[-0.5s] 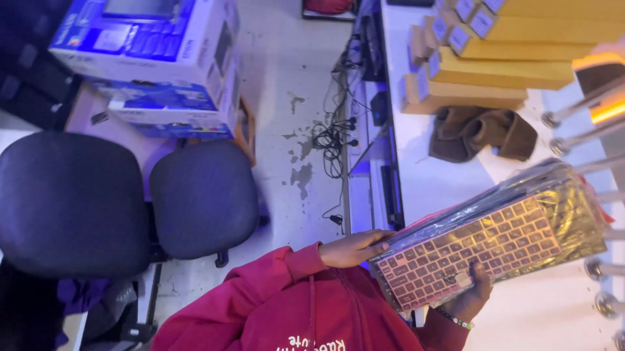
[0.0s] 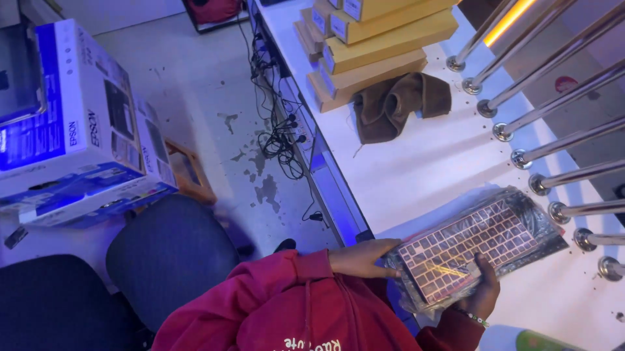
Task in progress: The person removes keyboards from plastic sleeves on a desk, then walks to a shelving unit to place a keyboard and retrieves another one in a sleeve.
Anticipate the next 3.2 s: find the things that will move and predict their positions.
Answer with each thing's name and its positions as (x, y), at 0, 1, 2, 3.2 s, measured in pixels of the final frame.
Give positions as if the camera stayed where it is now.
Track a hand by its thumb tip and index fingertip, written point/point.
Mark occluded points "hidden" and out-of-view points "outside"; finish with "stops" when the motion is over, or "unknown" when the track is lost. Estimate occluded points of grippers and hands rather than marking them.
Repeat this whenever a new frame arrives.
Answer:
left hand: (400, 275)/(412, 249) (363, 173)/(421, 191) (277, 276)/(268, 258) (243, 296)/(246, 274)
right hand: (479, 256)/(476, 259) (500, 282)/(485, 238) (335, 266)/(330, 250) (359, 306)/(366, 292)

